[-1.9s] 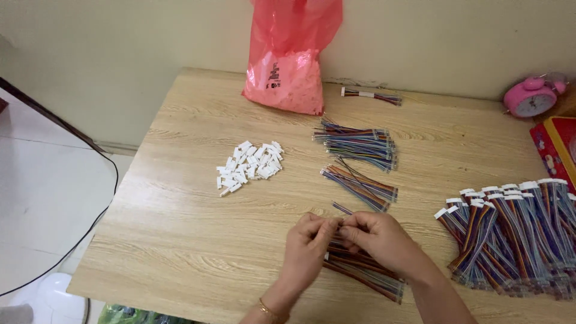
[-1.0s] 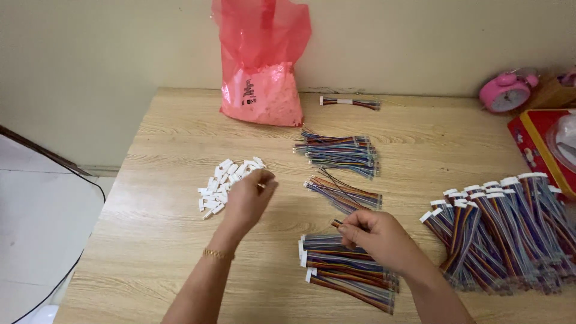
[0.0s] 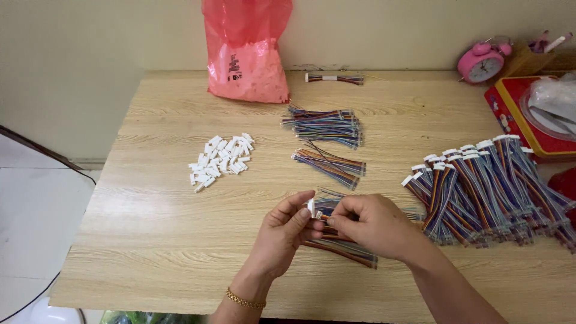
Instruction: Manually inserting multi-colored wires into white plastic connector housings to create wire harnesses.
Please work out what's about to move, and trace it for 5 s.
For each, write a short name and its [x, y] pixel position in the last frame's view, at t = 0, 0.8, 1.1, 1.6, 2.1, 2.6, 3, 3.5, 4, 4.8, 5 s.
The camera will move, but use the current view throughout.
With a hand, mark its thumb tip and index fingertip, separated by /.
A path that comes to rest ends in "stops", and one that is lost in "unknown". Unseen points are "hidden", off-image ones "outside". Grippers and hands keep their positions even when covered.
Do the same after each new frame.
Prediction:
left hand: [306, 211]/[314, 193] [317, 222]/[318, 197] [316, 221]/[320, 198] [304, 210]/[312, 193] [306, 213]/[314, 196] [309, 214]/[315, 198] [310, 215]/[316, 198] [312, 216]/[318, 200] stops

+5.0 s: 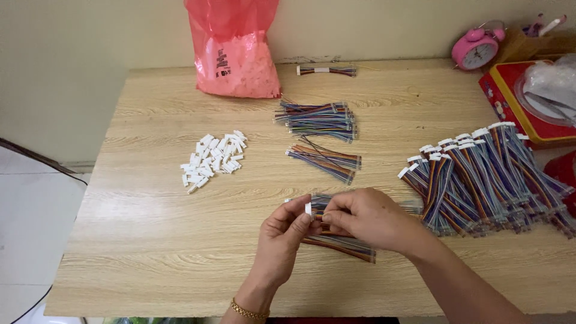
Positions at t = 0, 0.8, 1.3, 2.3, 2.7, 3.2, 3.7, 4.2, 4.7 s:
white plastic connector housing: [309, 209] [311, 209] [313, 212] [314, 212] [294, 205] [271, 206] hidden hidden hidden
red, orange and yellow wire bunch: [337, 216] [339, 217] [339, 217] [341, 217] [331, 210] [317, 202] [322, 209] [330, 216] [324, 216]
blue, purple and grey wire bunch: [335, 194] [340, 194] [342, 193] [341, 192] [327, 188] [311, 182] [300, 186] [287, 197] [306, 198]
left hand: [308, 216]/[310, 198] [307, 214]/[312, 201] [312, 219]/[315, 205] [314, 219]/[317, 206] [290, 209]/[295, 198] [266, 207]/[271, 199] [300, 201]/[294, 196] [327, 205]/[328, 203] [298, 196]/[306, 199]
right hand: [327, 218]/[329, 223] [328, 222]/[333, 219] [329, 221]/[335, 223] [326, 216]/[330, 225] [338, 193]/[336, 186] [349, 190]/[349, 197] [340, 194]/[343, 203] [335, 204]/[331, 210] [353, 207]/[349, 209]

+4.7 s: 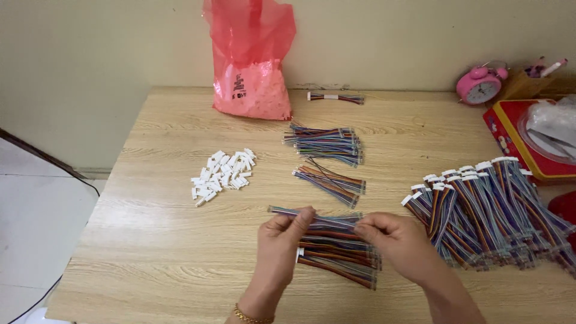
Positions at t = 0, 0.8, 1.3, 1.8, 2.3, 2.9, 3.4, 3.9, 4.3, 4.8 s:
red, orange and yellow wire bunch: [331, 235] [332, 240] [333, 244] [333, 244] hidden hidden [333, 247] stops
blue, purple and grey wire bunch: [315, 216] [321, 223] [327, 227] [328, 231] [323, 230] [325, 229] [329, 229] [327, 230] [326, 234] [326, 235]
left hand: [308, 214]/[315, 217] [317, 223]/[323, 226] [315, 224]/[321, 228] [313, 227]/[320, 238] [314, 225]/[325, 233] [313, 226]/[319, 236] [296, 222]/[302, 220] [308, 232]/[313, 243] [307, 229]/[313, 237] [306, 227]/[313, 237]
right hand: [360, 229]/[356, 230] [328, 229]/[325, 223] [332, 238]/[337, 241] [339, 241]/[340, 248] [327, 232]/[331, 236] [327, 235]/[327, 240] [332, 233]/[334, 239] [330, 231]/[333, 237] [327, 238]/[335, 242] [328, 239]/[336, 242]

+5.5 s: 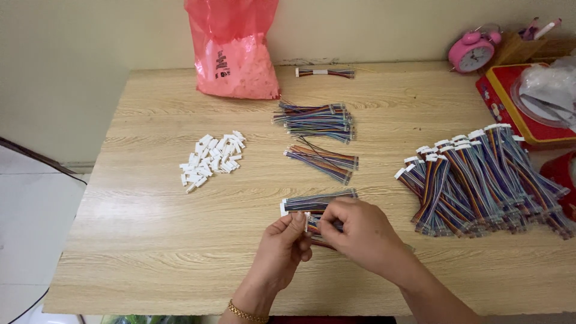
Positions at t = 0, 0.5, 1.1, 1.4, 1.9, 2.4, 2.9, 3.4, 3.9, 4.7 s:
left hand: [299, 212]/[306, 223] [300, 215]/[310, 224] [301, 214]/[311, 224] [303, 215]/[311, 224] [300, 214]/[308, 223] [301, 215]/[310, 226] [306, 218]/[315, 222] [310, 221]/[317, 220] [310, 224]/[314, 230] [300, 222]/[305, 226]

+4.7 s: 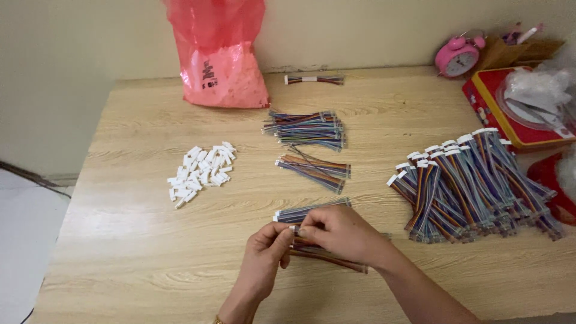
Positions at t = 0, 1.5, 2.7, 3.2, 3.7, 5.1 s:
multi-colored wire bunch: [311, 174] [319, 157] [275, 214] [300, 212] [306, 223] [329, 216]
left hand: [290, 231]/[296, 235] [310, 229]/[312, 220] [296, 216]/[302, 232] [255, 205]/[267, 206] [287, 214]/[291, 224] [271, 218]/[297, 227]
right hand: [301, 234]/[309, 236] [349, 172]/[349, 166] [325, 224]/[319, 202] [348, 223]/[344, 201] [317, 225]/[315, 209] [309, 231]/[310, 235]

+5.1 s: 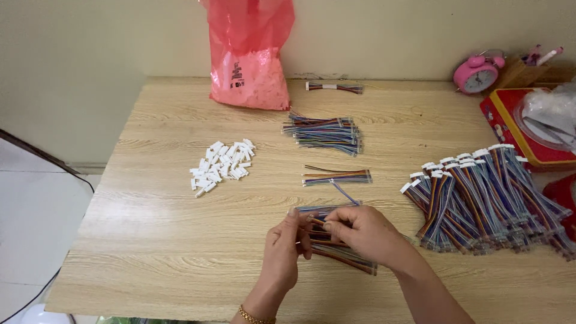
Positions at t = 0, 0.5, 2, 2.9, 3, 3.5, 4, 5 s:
multi-colored wire bunch: [348, 212] [348, 209] [337, 205] [345, 207] [344, 208] [346, 208] [344, 210] [351, 211]
white plastic connector housing: hidden hidden [273, 201] [289, 209] [291, 209] [300, 214] [303, 215] [307, 217]
left hand: [291, 210]/[314, 222] [304, 218]/[314, 222] [269, 206]/[272, 202] [306, 227]/[309, 205] [309, 229]/[313, 209] [297, 218]/[302, 203] [312, 230]/[313, 207] [299, 215]/[308, 207]

